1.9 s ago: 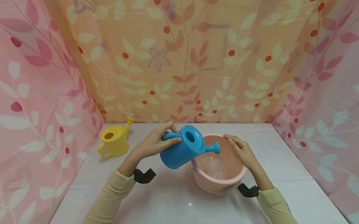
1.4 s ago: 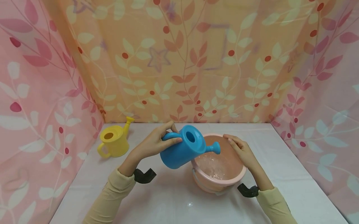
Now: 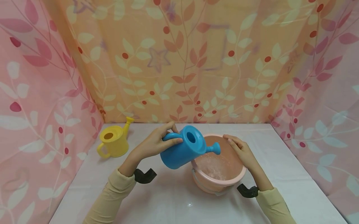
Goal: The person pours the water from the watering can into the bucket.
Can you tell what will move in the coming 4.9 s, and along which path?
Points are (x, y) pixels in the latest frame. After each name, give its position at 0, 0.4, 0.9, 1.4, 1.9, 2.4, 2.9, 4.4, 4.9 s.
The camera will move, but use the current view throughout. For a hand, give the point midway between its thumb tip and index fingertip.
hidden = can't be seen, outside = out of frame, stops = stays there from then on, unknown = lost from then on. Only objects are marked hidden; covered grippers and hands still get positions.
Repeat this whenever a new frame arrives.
left hand: (178, 140) (179, 140) (180, 138) (181, 138) (181, 137) (181, 135) (182, 134) (184, 133) (185, 133)

